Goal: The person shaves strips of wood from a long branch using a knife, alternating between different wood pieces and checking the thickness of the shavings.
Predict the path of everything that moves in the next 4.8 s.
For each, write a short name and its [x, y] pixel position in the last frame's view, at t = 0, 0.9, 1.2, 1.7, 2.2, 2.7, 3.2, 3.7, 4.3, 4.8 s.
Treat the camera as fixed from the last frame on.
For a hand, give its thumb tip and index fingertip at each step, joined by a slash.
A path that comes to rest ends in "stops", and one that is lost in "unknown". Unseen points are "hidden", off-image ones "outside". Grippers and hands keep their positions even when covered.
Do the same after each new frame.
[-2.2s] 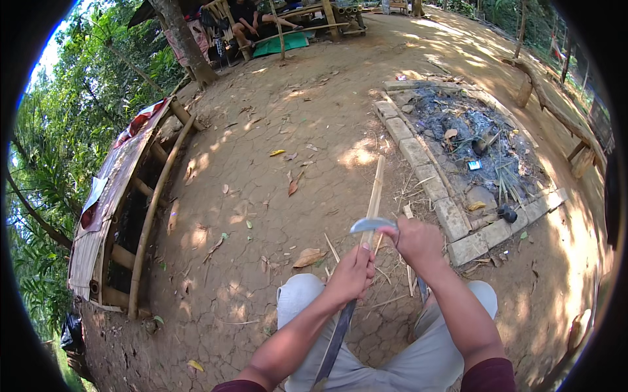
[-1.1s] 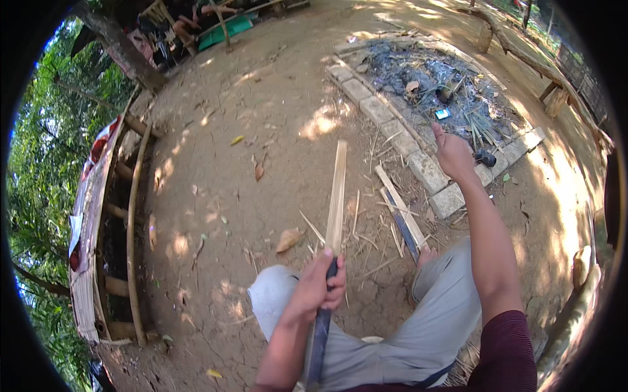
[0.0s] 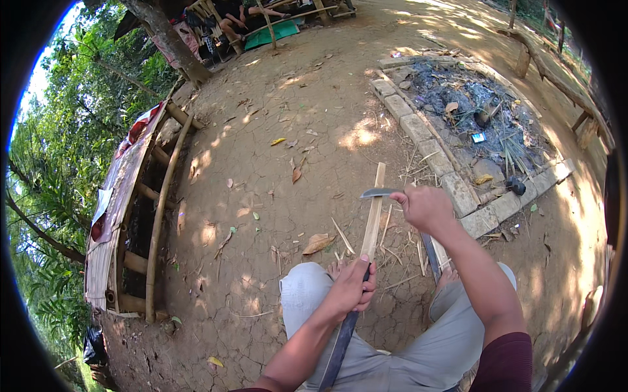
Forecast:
long bamboo strip: [359, 279] [365, 282] [363, 279] [365, 271] [352, 266] [362, 292] [367, 312] [370, 324] [372, 315] [373, 309]
curved-blade knife: [391, 193] [405, 174] [387, 203] [413, 175] [374, 220] [382, 220] [391, 233] [455, 183] [410, 230] [391, 235]
left hand: [365, 258]/[372, 275] [372, 259]/[378, 276] [367, 261]/[373, 279] [367, 256]/[379, 269] [362, 237]/[372, 245] [372, 272]/[373, 282] [379, 292]/[380, 299] [380, 310]/[384, 321] [382, 299]/[385, 312] [379, 302]/[382, 313]
right hand: [392, 192]/[411, 201] [403, 181]/[423, 191] [389, 201]/[412, 211] [420, 179]/[432, 199] [374, 227]/[392, 232] [378, 230]/[395, 235] [391, 247]/[409, 246] [452, 180]/[452, 209] [408, 241]/[430, 241] [388, 251]/[411, 248]

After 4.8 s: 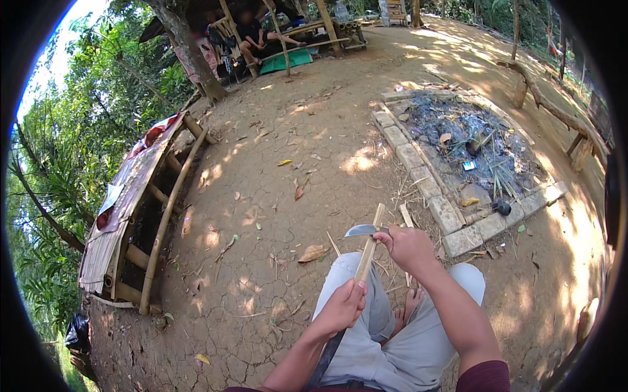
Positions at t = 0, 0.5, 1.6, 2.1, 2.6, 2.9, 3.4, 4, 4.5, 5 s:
long bamboo strip: [355, 289] [355, 292] [358, 291] [348, 292] [345, 290] [337, 284] [333, 285] [336, 284] [335, 287] [339, 292]
curved-blade knife: [373, 230] [384, 215] [386, 239] [373, 239] [373, 237] [351, 266] [342, 274] [343, 276] [347, 266] [361, 246]
left hand: [360, 282]/[363, 294] [366, 297]/[369, 309] [357, 293]/[367, 299] [351, 291]/[354, 297] [346, 286]/[352, 293] [338, 279]/[346, 286] [337, 278]/[342, 289] [339, 278]/[346, 291] [341, 277]/[345, 290] [344, 281]/[348, 296]
right hand: [370, 241]/[391, 243] [408, 213]/[419, 225] [374, 245]/[381, 258] [361, 244]/[356, 253] [363, 243]/[356, 252] [350, 271]/[366, 272] [345, 279]/[358, 281] [346, 280]/[357, 287] [348, 268]/[363, 267] [368, 245]/[380, 252]

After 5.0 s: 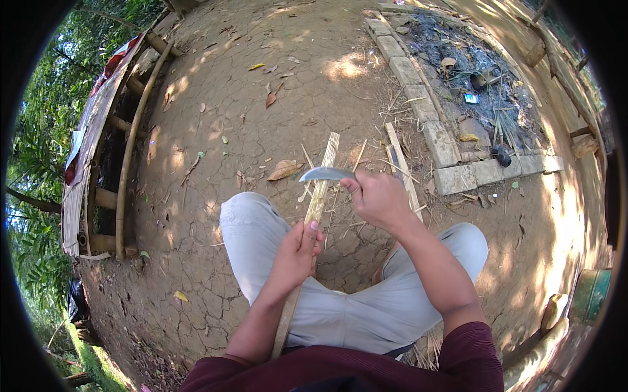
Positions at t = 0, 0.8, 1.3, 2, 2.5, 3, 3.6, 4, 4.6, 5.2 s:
long bamboo strip: [307, 237] [290, 250] [319, 242] [282, 233] [272, 231] [311, 215] [307, 219] [310, 223] [317, 224] [312, 227]
curved-blade knife: [339, 174] [370, 127] [379, 143] [506, 5] [513, 34] [346, 176] [325, 189] [322, 196] [336, 184] [341, 181]
left hand: [313, 224]/[318, 242] [297, 240]/[303, 257] [322, 239]/[323, 255] [277, 223]/[298, 238] [267, 219]/[285, 236] [317, 205]/[325, 222] [311, 216]/[321, 226] [314, 215]/[323, 222] [321, 223]/[326, 237] [318, 221]/[326, 235]
right hand: [347, 175]/[363, 183] [373, 134]/[378, 156] [349, 165]/[353, 156] outside [493, 13]/[484, 11] [327, 178]/[331, 188] [319, 198]/[335, 203] [321, 202]/[342, 201] [334, 188]/[358, 190] [339, 189]/[361, 192]

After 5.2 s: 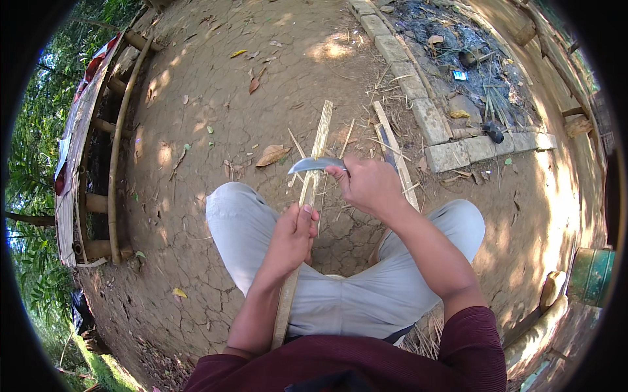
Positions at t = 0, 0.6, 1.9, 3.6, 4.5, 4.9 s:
long bamboo strip: [303, 214] [317, 251] [169, 120] [322, 241] [321, 239] [311, 235]
curved-blade knife: [330, 164] [415, 104] [344, 135] [328, 261] [335, 239] [323, 234]
left hand: [309, 206]/[318, 221] [311, 241]/[318, 254] [95, 147]/[132, 105] [296, 279]/[299, 266] [280, 268]/[290, 257] [266, 262]/[283, 258]
right hand: [329, 172]/[352, 174] [391, 111]/[401, 132] [326, 148]/[334, 141] [329, 272]/[335, 265] [334, 253]/[341, 253] [327, 249]/[334, 245]

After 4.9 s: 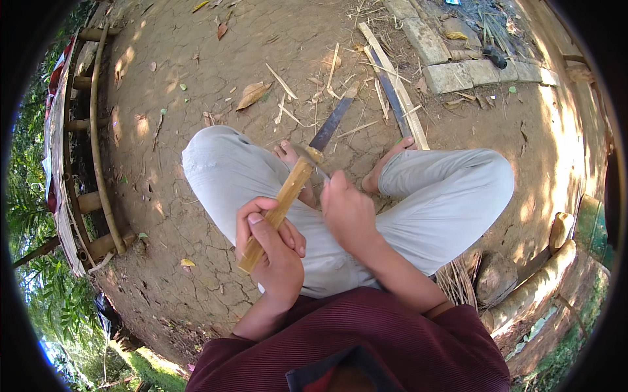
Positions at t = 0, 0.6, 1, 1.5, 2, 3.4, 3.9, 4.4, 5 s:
long bamboo strip: [302, 171] [320, 182] [307, 164] [262, 126] [296, 108] [249, 117] [248, 117] [252, 131] [251, 134]
curved-blade knife: [319, 170] [352, 147] [349, 141] [308, 141] [338, 118] [297, 139] [280, 147] [271, 165] [281, 164]
left hand: [251, 215]/[272, 205] [279, 223]/[301, 217] [280, 210]/[291, 200] [127, 145]/[205, 161] [147, 163]/[232, 180] [122, 179]/[189, 181] [117, 184]/[180, 187] [119, 204]/[197, 207] [121, 211]/[196, 206]
right hand: [326, 186]/[334, 181] [350, 160]/[357, 164] [348, 158]/[354, 154] [311, 164]/[319, 148] [342, 134]/[343, 135] [304, 151]/[316, 157] [293, 163]/[308, 166] [280, 184]/[299, 184] [288, 178]/[304, 177]

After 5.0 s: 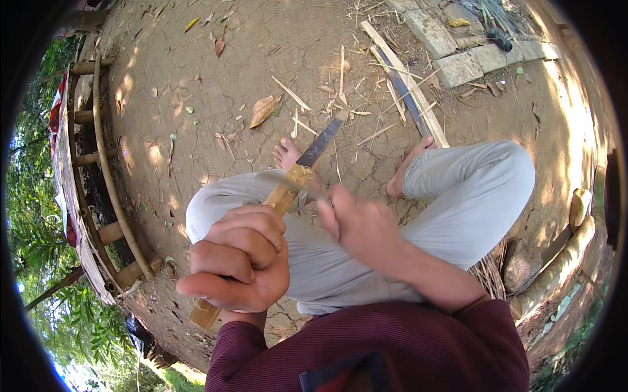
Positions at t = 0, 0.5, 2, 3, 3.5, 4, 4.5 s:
long bamboo strip: [289, 190] [316, 200] [298, 196] [275, 190] [297, 200] [292, 219] [278, 217]
curved-blade knife: [312, 194] [345, 163] [343, 199] [323, 190] [315, 212] [354, 170] [318, 189]
left hand: [171, 300]/[243, 269] [233, 349]/[283, 299] [204, 322]/[264, 285] [157, 269]/[219, 258] [198, 294]/[257, 277] [189, 268]/[246, 267] [169, 247]/[229, 251]
right hand: [322, 208]/[338, 204] [350, 177]/[362, 176] [343, 208]/[354, 205] [336, 207]/[351, 204] [329, 226]/[347, 221] [358, 181]/[372, 180] [330, 213]/[347, 200]

